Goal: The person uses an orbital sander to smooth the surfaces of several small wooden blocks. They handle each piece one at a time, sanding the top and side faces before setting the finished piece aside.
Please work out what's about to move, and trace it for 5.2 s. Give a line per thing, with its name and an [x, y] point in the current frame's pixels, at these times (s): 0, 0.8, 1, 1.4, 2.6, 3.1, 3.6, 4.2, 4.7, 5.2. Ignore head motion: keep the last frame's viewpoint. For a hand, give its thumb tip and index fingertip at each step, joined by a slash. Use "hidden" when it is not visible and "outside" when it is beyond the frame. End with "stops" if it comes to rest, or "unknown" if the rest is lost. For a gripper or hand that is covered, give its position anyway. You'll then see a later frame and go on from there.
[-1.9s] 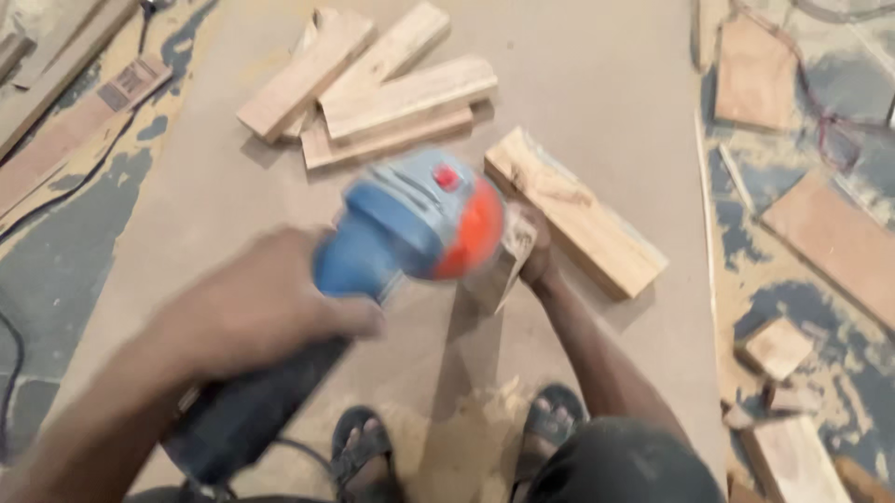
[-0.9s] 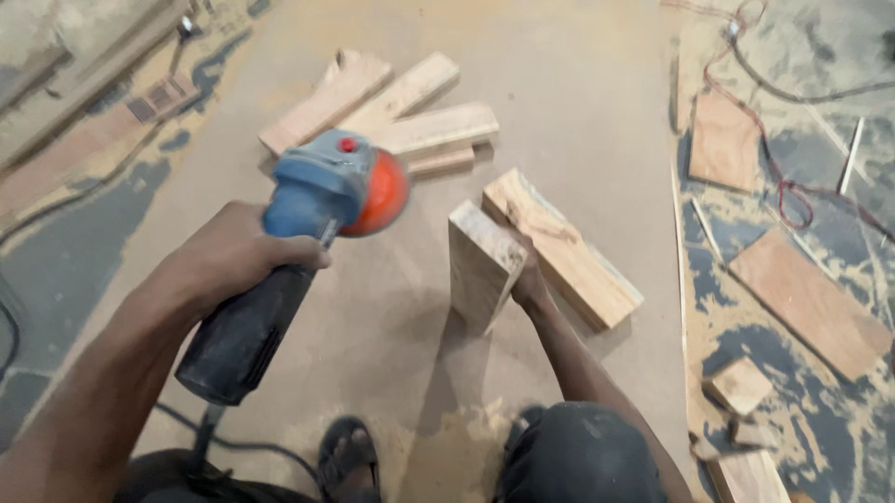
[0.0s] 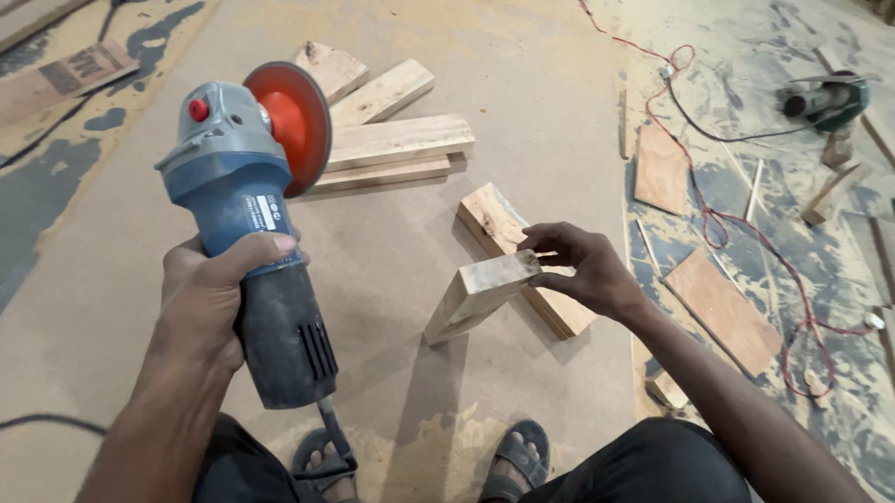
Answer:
blue angle grinder with orange sanding disc: [249, 217] [260, 227] [243, 223] [312, 299] [410, 360] [407, 367] [423, 394] [434, 400] [401, 381] [442, 398]
wooden block with knotted end: [475, 296] [487, 290] [488, 278] [491, 283] [528, 294] [530, 282] [526, 274] [525, 269] [519, 272] [526, 268]
left hand: [279, 241]/[275, 226] [286, 230]/[286, 229] [236, 203]/[265, 212] [342, 316]/[349, 310] [436, 401]/[423, 385] [438, 409]/[420, 381] [442, 446]/[418, 394] [453, 448]/[423, 388] [428, 429]/[403, 395] [448, 441]/[423, 392]
right hand: [530, 279]/[523, 236] [560, 265]/[563, 235] [548, 265]/[551, 225] [510, 293]/[518, 250] [519, 313]/[523, 291] [526, 298]/[513, 273] [523, 287]/[508, 265] [518, 288]/[506, 266] stops

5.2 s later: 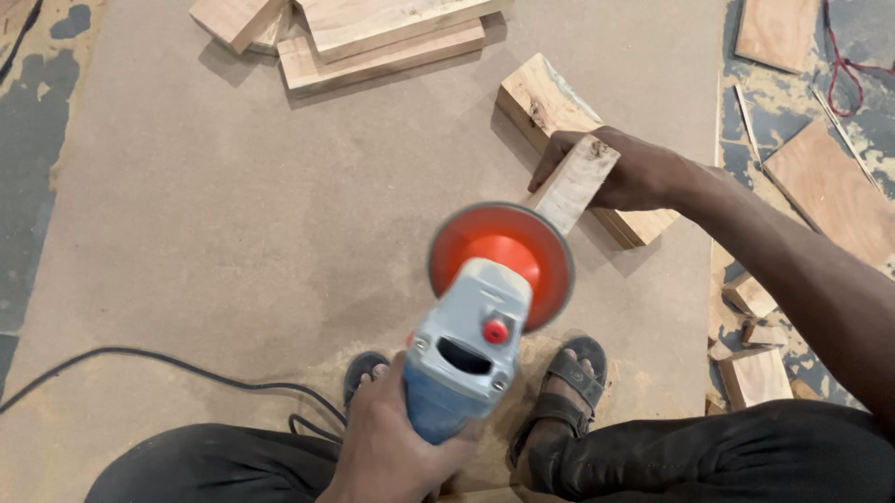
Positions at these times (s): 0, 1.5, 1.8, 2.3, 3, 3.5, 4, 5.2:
blue angle grinder with orange sanding disc: [461, 363] [430, 355] [423, 345] [353, 309] [320, 318] [317, 316] [359, 329] [405, 356]
wooden block with knotted end: [573, 189] [564, 194] [566, 197] [544, 210] [518, 217] [504, 210] [518, 216] [531, 195]
left hand: [470, 420]/[438, 352] [455, 416]/[426, 362] [448, 407]/[419, 349] [394, 366]/[370, 336] [363, 369]/[343, 339] [363, 370]/[345, 342] [396, 393]/[369, 353] [429, 408]/[399, 360]
right hand: [556, 213]/[538, 182] [555, 219]/[538, 185] [553, 217]/[536, 185] [551, 222]/[535, 189] [519, 291]/[508, 214] [508, 297]/[525, 147] [522, 241]/[508, 177] [519, 240]/[505, 202]

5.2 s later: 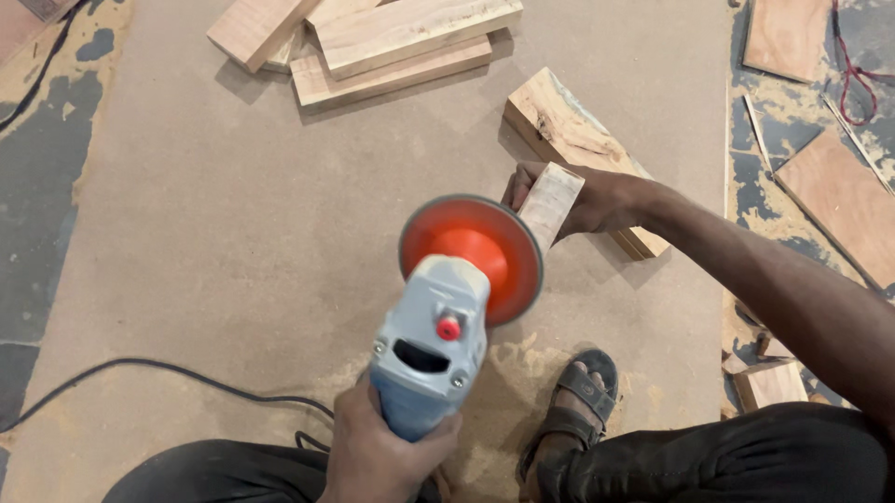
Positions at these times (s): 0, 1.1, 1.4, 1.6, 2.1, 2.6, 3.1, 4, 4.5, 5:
blue angle grinder with orange sanding disc: [427, 363] [460, 388] [345, 347] [351, 340] [351, 343] [376, 343] [384, 342] [394, 351] [366, 343] [401, 355]
wooden block with knotted end: [548, 207] [563, 212] [527, 221] [528, 230] [523, 243] [528, 246] [527, 246] [528, 241] [515, 250] [526, 249]
left hand: [449, 414]/[420, 368] [460, 459]/[437, 376] [389, 398]/[366, 365] [392, 397]/[369, 363] [396, 403]/[368, 360] [411, 401]/[387, 365] [423, 400]/[393, 364] [425, 408]/[397, 367] [408, 401]/[382, 371] [438, 417]/[414, 382]
right hand: [538, 251]/[523, 214] [552, 248]/[534, 210] [536, 252]/[528, 200] [545, 275]/[510, 187] [547, 302]/[494, 183] [546, 288]/[486, 218] [542, 287]/[475, 220] [541, 287]/[476, 219] [544, 291]/[476, 226] [544, 297]/[466, 227]

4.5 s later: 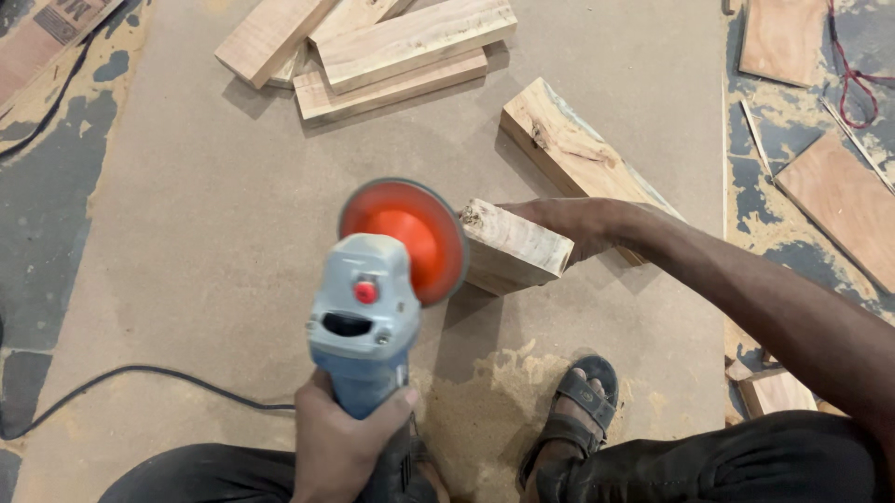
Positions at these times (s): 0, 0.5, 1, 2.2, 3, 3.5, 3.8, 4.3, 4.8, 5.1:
blue angle grinder with orange sanding disc: [366, 340] [400, 351] [445, 371] [345, 338] [455, 366] [357, 333] [443, 363] [441, 364] [436, 358] [411, 345]
wooden block with knotted end: [512, 249] [523, 247] [517, 226] [505, 242] [521, 215] [515, 235] [527, 218] [528, 221] [520, 225] [520, 223]
left hand: [407, 395]/[383, 367] [435, 410]/[413, 377] [450, 424]/[425, 359] [389, 382]/[366, 358] [456, 427]/[430, 363] [397, 383]/[373, 355] [448, 425]/[421, 356] [446, 433]/[418, 367] [449, 428]/[419, 370] [430, 411]/[402, 368]
right hand: [541, 288]/[474, 226] [541, 294]/[463, 227] [547, 294]/[457, 215] [537, 282]/[470, 211] [527, 278]/[469, 206] [538, 276]/[480, 216] [529, 273]/[477, 202] [536, 283]/[476, 200] [537, 281]/[481, 222] [531, 273]/[487, 222]

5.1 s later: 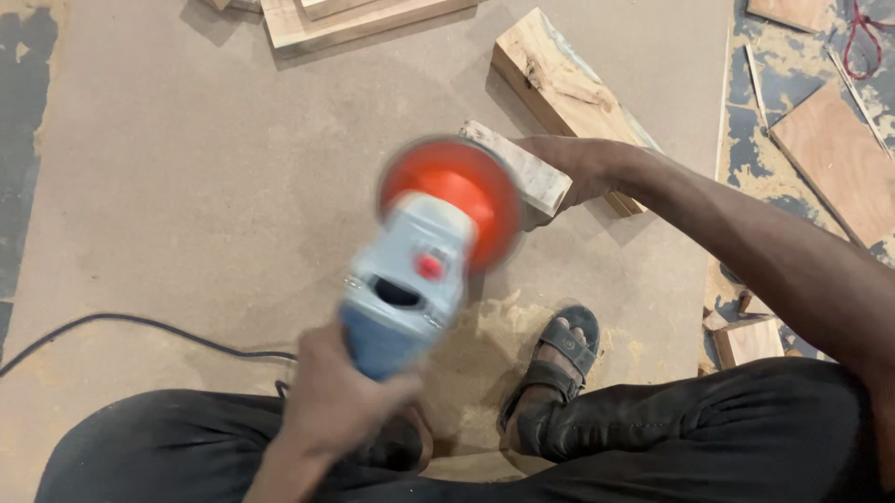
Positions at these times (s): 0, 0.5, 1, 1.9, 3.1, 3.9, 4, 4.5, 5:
blue angle grinder with orange sanding disc: [401, 296] [269, 264] [312, 267] [347, 274] [369, 285] [336, 274] [368, 285] [400, 294] [417, 300]
wooden block with knotted end: [522, 172] [511, 187] [520, 183] [520, 209] [528, 216] [516, 214] [529, 218] [547, 214] [557, 217]
left hand: [420, 364]/[391, 319] [317, 308]/[308, 287] [354, 323]/[331, 295] [384, 341]/[361, 306] [409, 351]/[387, 321] [387, 336]/[363, 310] [408, 349]/[384, 318] [428, 352]/[403, 315] [434, 357]/[408, 307]
right hand: [530, 226]/[485, 170] [545, 253]/[496, 121] [516, 222]/[518, 166] [539, 257]/[474, 149] [532, 256]/[474, 188] [538, 259]/[474, 187] [533, 259]/[472, 187] [538, 258]/[473, 183] [556, 262]/[483, 194]

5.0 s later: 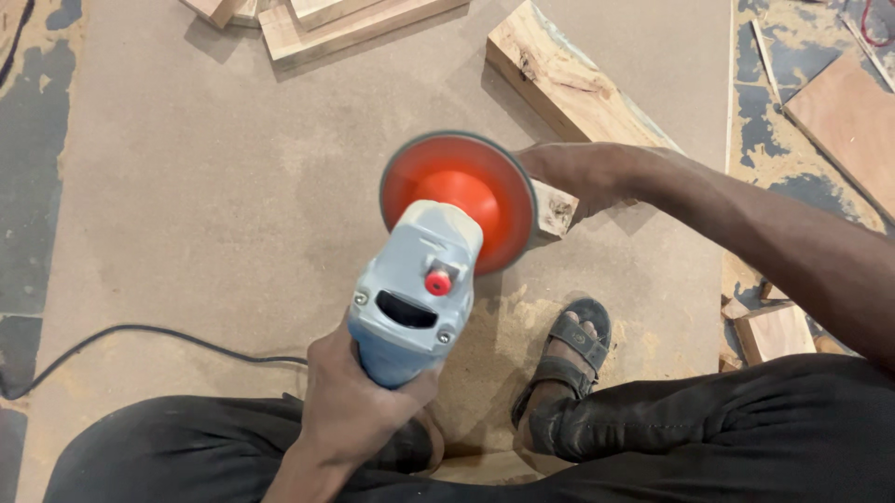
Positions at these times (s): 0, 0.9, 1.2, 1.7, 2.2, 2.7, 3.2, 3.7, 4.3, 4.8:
blue angle grinder with orange sanding disc: [413, 305] [379, 297] [435, 318] [382, 298] [349, 280] [384, 287] [342, 276] [374, 271] outside outside
wooden block with knotted end: [551, 211] [524, 213] [525, 210] [525, 204] [510, 204] [533, 197] [510, 196] [519, 186] [529, 166] outside
left hand: [433, 360]/[405, 312] [418, 356]/[393, 318] [444, 378]/[415, 298] [419, 358]/[392, 322] [393, 337]/[366, 310] [414, 347]/[386, 305] [385, 332]/[364, 303] [401, 337]/[379, 301] outside outside
right hand: [554, 256]/[476, 193] [541, 258]/[473, 197] [541, 250]/[496, 203] [539, 248]/[466, 172] [535, 243]/[466, 169] [537, 224]/[488, 166] [543, 233]/[488, 169] [545, 224]/[502, 168] [595, 71]/[608, 74] outside

